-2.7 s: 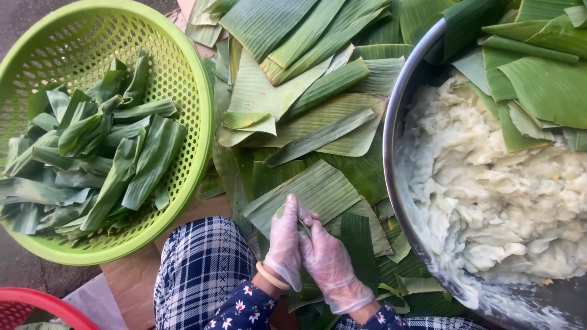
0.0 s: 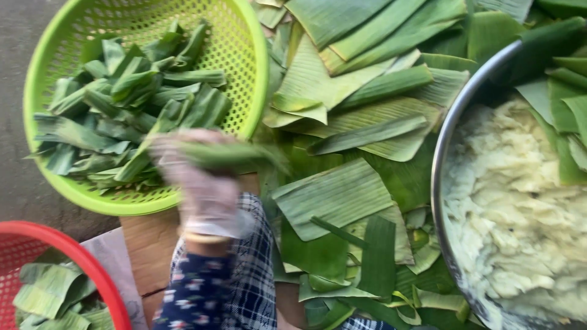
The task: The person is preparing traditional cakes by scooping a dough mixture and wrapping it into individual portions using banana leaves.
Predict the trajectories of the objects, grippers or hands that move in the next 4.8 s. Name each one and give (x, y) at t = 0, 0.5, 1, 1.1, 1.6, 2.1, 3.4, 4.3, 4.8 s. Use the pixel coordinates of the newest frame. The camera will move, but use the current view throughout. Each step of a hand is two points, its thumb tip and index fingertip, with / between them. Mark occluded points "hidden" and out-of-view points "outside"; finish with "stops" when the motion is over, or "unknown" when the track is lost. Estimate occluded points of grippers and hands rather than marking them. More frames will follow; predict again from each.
rolled banana-leaf cake: (225, 156) (191, 92) stops
bright green banana leaf wrapper: (578, 117) (578, 117) (578, 117) (578, 117) (578, 117) outside (323, 202) (340, 202) (340, 202)
left hand: (210, 137)/(226, 153) (313, 177)/(317, 157) (321, 182)/(330, 166) (324, 182)/(333, 168) (548, 199)/(583, 191) (583, 156)/(561, 141) (290, 183)/(296, 164) (291, 176)/(297, 159) (293, 169)/(300, 153)

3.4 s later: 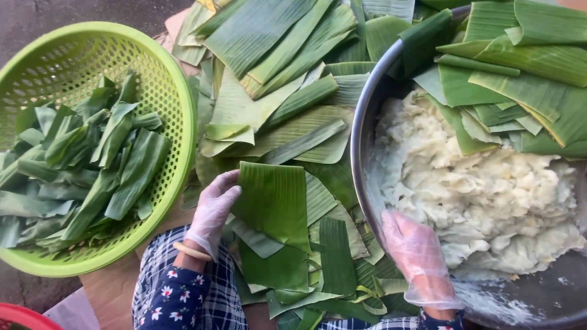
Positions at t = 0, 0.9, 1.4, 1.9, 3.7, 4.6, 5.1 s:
left hand: (238, 192)/(241, 173) (236, 185)/(240, 169) (236, 178)/(241, 163) (237, 175)/(242, 158) unknown
right hand: (384, 220)/(384, 219) (412, 195)/(407, 173) (373, 195)/(376, 200) (413, 252)/(418, 231) (569, 299)/(567, 290) (395, 226)/(408, 250) (462, 221)/(437, 241)

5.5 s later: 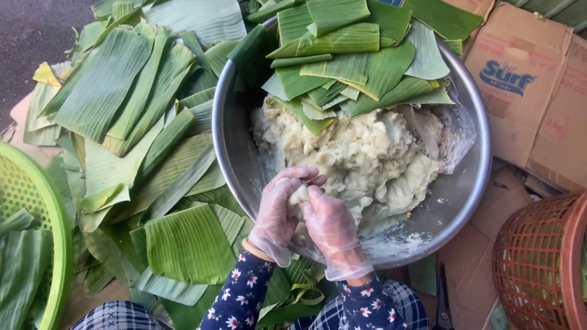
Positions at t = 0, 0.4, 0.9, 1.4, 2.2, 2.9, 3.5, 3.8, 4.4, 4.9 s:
lump of white dough: (298, 196) (297, 190) (307, 187) (294, 173) (292, 191) (293, 194) (295, 194) stops
left hand: (301, 182)/(307, 169) (314, 182)/(315, 167) (301, 175)/(298, 161) (313, 179)/(293, 157) (296, 181)/(294, 171) (298, 186)/(296, 174) (301, 185)/(299, 173) stops
right hand: (302, 206)/(304, 193) (307, 194)/(305, 190) (331, 188)/(332, 173) (326, 206)/(326, 185) (436, 101)/(437, 107) (435, 122)/(437, 118) (438, 91)/(441, 85) (441, 90)/(446, 84) (432, 100)/(432, 98) (436, 93)/(435, 93)

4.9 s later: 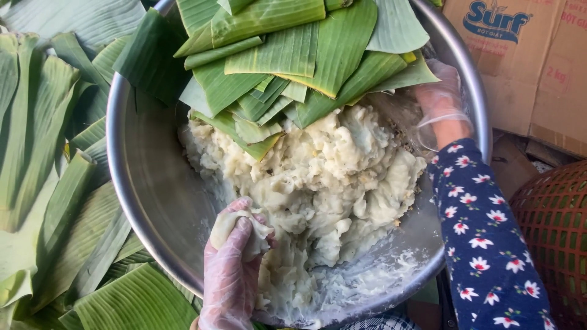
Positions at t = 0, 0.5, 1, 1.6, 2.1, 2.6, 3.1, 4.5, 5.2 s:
lump of white dough: (240, 231) (240, 230) (244, 228) (260, 226) (248, 223) (242, 230) (237, 229) (223, 237) (227, 248)
left hand: (245, 222)/(244, 202) (245, 221)/(244, 200) (225, 215)/(241, 197) (240, 206)/(255, 188) (220, 197)/(246, 181) (222, 203)/(247, 188) (229, 211)/(240, 190) (209, 224)/(219, 189) (211, 225)/(210, 199)
right hand: (412, 67)/(412, 65) (417, 60)/(417, 63) (410, 85)/(418, 78) (344, 176)/(337, 162) (258, 226)/(243, 208) (250, 238)/(242, 213) (243, 230)/(230, 221) (207, 256)/(200, 227) (232, 260)/(229, 236)

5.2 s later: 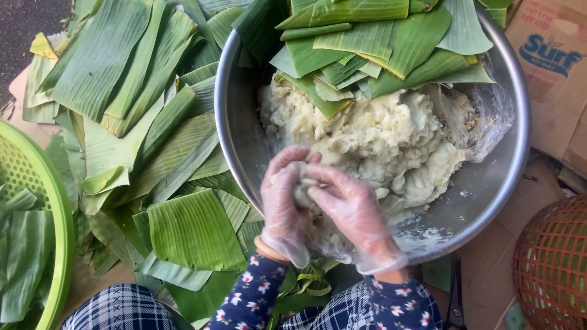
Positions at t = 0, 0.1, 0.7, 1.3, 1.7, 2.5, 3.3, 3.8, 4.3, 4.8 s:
bright green banana leaf wrapper: (194, 231) (194, 231) (194, 231) (194, 231) (194, 231) (155, 248) (162, 236) (148, 241) (182, 207) (161, 234)
lump of white dough: (304, 185) (283, 174) (286, 178) (295, 181) (287, 202) hidden (160, 244) hidden hidden hidden
left hand: (295, 164)/(292, 147) (277, 157)/(275, 139) (268, 148)/(284, 140) (275, 157)/(295, 133) (231, 208)/(238, 166) (136, 248)/(152, 243) (133, 215)/(176, 207) (114, 208)/(140, 215) (154, 213)/(167, 200) (127, 216)/(147, 225)
right hand: (308, 194)/(310, 174) (309, 211)/(308, 178) (305, 216)/(300, 210) (303, 185)/(282, 166) (280, 208)/(279, 180) (164, 264)/(157, 234) (151, 258)/(129, 235) (123, 246)/(146, 191) (200, 224)/(210, 210) (159, 250)/(182, 247)

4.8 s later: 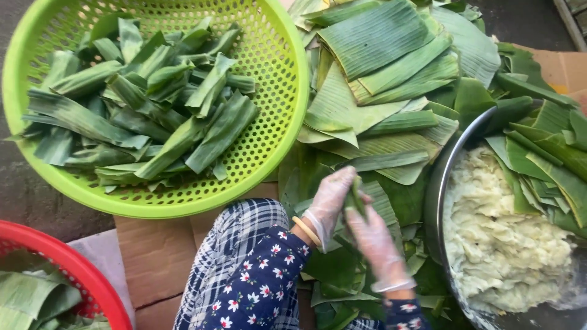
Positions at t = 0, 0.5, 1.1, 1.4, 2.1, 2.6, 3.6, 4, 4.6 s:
bright green banana leaf wrapper: (357, 197) (327, 188) (357, 215) (407, 280) outside outside (276, 119) (296, 109) (296, 109)
pale ribbed banana leaf piece: (378, 204) (378, 204) (378, 204) (378, 204) (378, 204) (378, 204) (378, 204) (379, 216) (393, 247)
left hand: (353, 170)/(355, 185) (327, 160)/(332, 171) (374, 183)/(373, 186) (433, 265)/(417, 250) outside outside (321, 182)/(291, 151) (346, 201)/(355, 190) (362, 212)/(365, 190)
right hand: (355, 209)/(345, 213) (335, 244)/(335, 224) outside outside outside outside (408, 302)/(396, 287) (428, 295)/(428, 272) (446, 264)/(439, 252)

